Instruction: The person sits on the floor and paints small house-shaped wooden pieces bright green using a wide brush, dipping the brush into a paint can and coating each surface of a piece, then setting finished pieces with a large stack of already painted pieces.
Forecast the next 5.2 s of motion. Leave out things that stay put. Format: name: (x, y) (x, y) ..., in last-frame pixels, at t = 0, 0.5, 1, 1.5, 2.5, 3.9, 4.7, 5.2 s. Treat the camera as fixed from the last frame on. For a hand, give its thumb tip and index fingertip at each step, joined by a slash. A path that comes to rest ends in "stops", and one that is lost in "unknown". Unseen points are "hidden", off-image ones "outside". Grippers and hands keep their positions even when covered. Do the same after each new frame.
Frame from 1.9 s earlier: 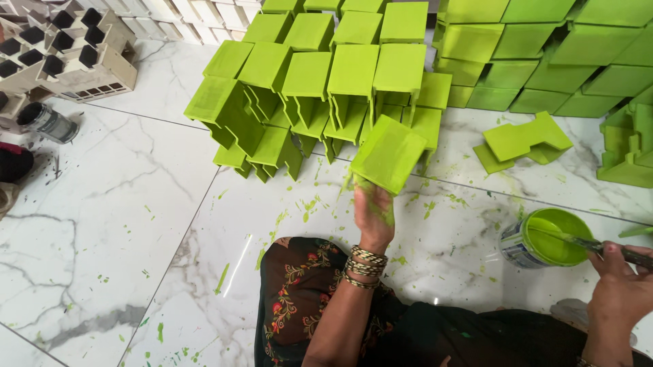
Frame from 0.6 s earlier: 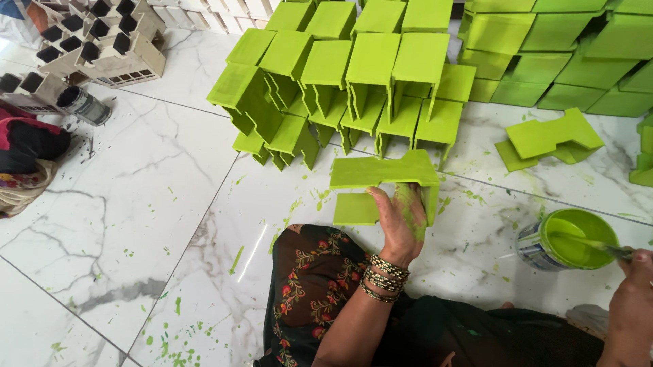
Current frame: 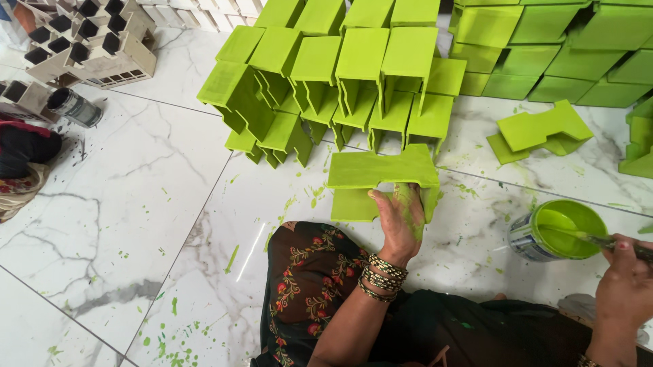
green U-shaped wooden piece: (388, 177) (390, 178) (398, 178) (396, 181) (401, 184) (413, 188) (420, 195) (422, 196)
long-handled paintbrush: (606, 243) (611, 243) (622, 237) (610, 241) outside (551, 299) (505, 315) (496, 303)
left hand: (370, 192)/(414, 160) (376, 196)/(416, 164) (375, 198)/(426, 168) (376, 200)/(425, 171) (379, 195)/(431, 173) (401, 217)/(446, 190) (508, 262)/(472, 209) (513, 264)/(492, 225)
right hand: (623, 246)/(627, 244) (628, 249)/(638, 245) outside/(652, 245) (623, 241)/(640, 245) outside (562, 320)/(605, 325) outside/(546, 339) (510, 338)/(538, 337)

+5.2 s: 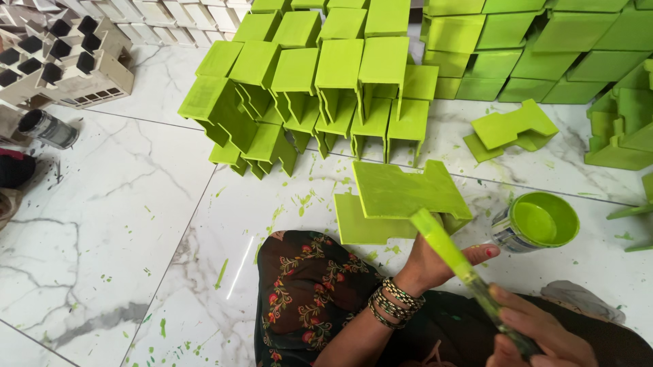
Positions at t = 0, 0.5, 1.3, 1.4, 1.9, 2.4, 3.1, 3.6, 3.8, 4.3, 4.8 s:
green U-shaped wooden piece: (406, 197) (406, 195) (418, 191) (416, 188) (412, 182) (409, 175) (393, 164) (393, 164) (388, 164) (372, 192) (373, 206)
long-handled paintbrush: (484, 296) (497, 283) (540, 293) (526, 296) (475, 290) (460, 295) (482, 302) (476, 299) (507, 301) (548, 254) (558, 245)
left hand: (496, 256)/(474, 220) (497, 254)/(469, 217) (346, 190)/(404, 167) (342, 190)/(399, 165) (338, 191)/(396, 164) (333, 189)/(391, 158) (307, 182)/(360, 148) (309, 185)/(361, 154) (305, 181)/(355, 160) (307, 182)/(358, 174) (312, 187)/(370, 186)
right hand: (499, 328)/(525, 324) (522, 324)/(556, 335) (584, 335)/(563, 307) (558, 343)/(558, 321) (473, 328)/(510, 329) (456, 321)/(486, 327) (479, 316)/(508, 323) (468, 309)/(497, 318) (501, 308)/(533, 318) (566, 264)/(594, 267) (564, 246)/(592, 256)

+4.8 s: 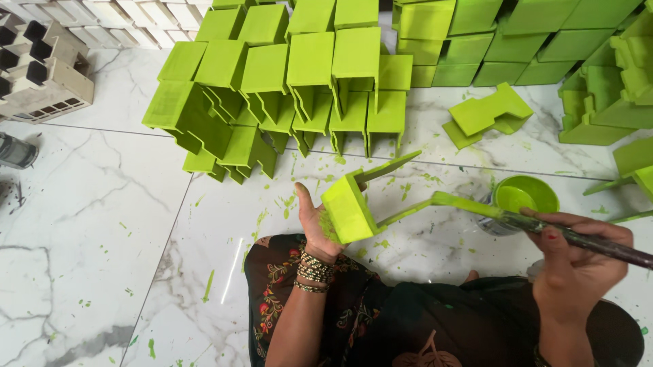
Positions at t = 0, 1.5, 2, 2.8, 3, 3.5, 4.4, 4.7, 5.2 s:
green U-shaped wooden piece: (359, 202) (312, 180) (278, 161) (273, 155) stops
green U-shaped wooden piece: (490, 114) (490, 114) (490, 114) (490, 114) (490, 114) (490, 114) (478, 123) (443, 158) (421, 192)
long-handled paintbrush: (541, 226) (528, 206) (523, 208) (524, 211) (525, 210) (579, 200) (584, 216) (591, 215) (582, 217)
left hand: (295, 188)/(354, 182) (265, 194)/(305, 175) (237, 181)/(270, 161) (229, 170)/(259, 160) (226, 168)/(254, 156) (322, 192)/(327, 186) (447, 131)/(445, 131) (414, 172)/(415, 175) (383, 180)/(385, 180)
right hand: (547, 227)/(574, 235) (540, 209)/(558, 212) (542, 219)/(552, 216) (541, 221)/(552, 220) (542, 220)/(553, 219) (598, 208)/(604, 212) (586, 218)/(603, 227) (585, 222)/(602, 225) (552, 205)/(569, 208)

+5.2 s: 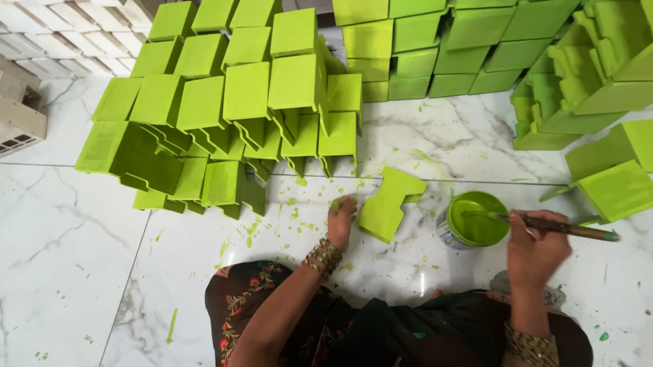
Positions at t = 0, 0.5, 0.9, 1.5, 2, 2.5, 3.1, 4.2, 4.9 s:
green U-shaped wooden piece: (390, 204) (386, 204) (387, 206) (378, 216) (373, 199) (350, 198) (356, 197) (385, 215) (380, 216)
long-handled paintbrush: (541, 223) (531, 215) (530, 216) (534, 213) (545, 212) (557, 169) (593, 174) (483, 141) (466, 171)
left hand: (351, 196)/(354, 195) (378, 152)/(385, 178) (386, 150)/(383, 177) (394, 173)/(395, 183) (364, 188)/(368, 192) (318, 164)/(339, 165) (312, 171)/(353, 176) (321, 203)/(373, 203) (323, 218)/(377, 210)
right hand: (512, 213)/(528, 215) (500, 210)/(510, 205) (504, 211)/(519, 203) (511, 205)/(524, 202) (527, 205)/(543, 203) (539, 172)/(555, 164) (568, 172)/(605, 163) (496, 134)/(506, 132) (468, 168)/(480, 162)

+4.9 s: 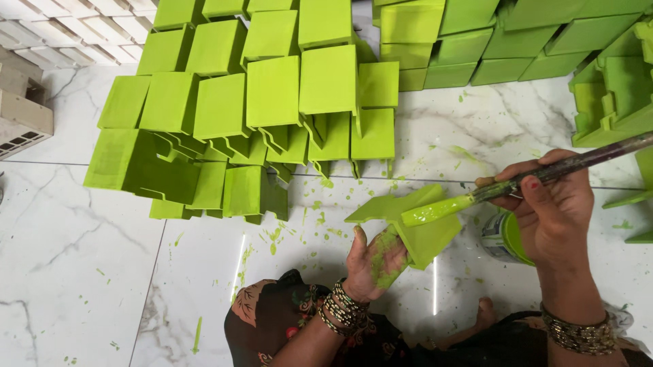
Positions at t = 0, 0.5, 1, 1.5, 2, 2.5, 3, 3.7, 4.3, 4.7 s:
long-handled paintbrush: (525, 180) (542, 173) (529, 181) (547, 174) (538, 177) (524, 188) (548, 175) (522, 191) (541, 188) (533, 190)
left hand: (354, 226)/(411, 215) (352, 227)/(407, 216) (349, 228)/(408, 217) (346, 224)/(408, 214) (343, 223)/(406, 214) (340, 222)/(403, 212) (340, 221)/(404, 211) (337, 220)/(401, 210) (334, 218)/(398, 206) (332, 220)/(396, 207)
right hand: (530, 178)/(543, 170) (551, 168)/(571, 162) (522, 183)/(536, 171) (568, 169)/(584, 166) (545, 171)/(561, 167) (533, 184)/(547, 176) (561, 168)/(582, 163) (514, 192)/(529, 178) (557, 178)/(571, 177) (536, 185)/(557, 177)

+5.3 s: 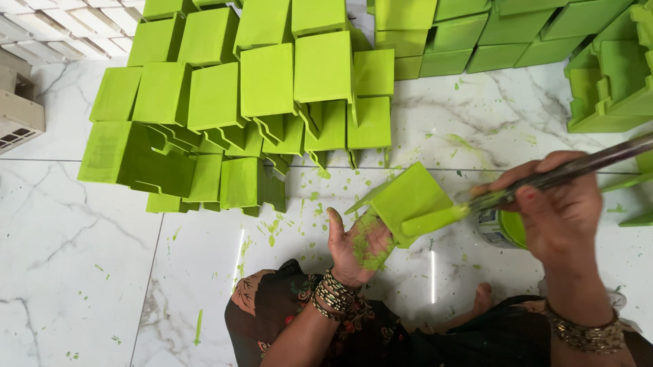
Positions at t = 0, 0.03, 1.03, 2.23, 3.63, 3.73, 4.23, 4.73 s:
long-handled paintbrush: (522, 189) (517, 191) (518, 196) (537, 175) (518, 174) (512, 175) (507, 174) (516, 179)
left hand: (327, 208)/(391, 194) (326, 207)/(391, 194) (323, 207)/(387, 191) (318, 204)/(375, 188) (313, 203)/(374, 183) (313, 203)/(374, 185) (316, 206)/(378, 191) (317, 204)/(379, 188)
right hand: (527, 187)/(541, 175) (519, 192)/(533, 177) (521, 194)/(536, 183) (551, 167)/(575, 167) (525, 174)/(541, 164) (515, 179)/(531, 167) (492, 181)/(513, 166) (517, 178)/(540, 170)

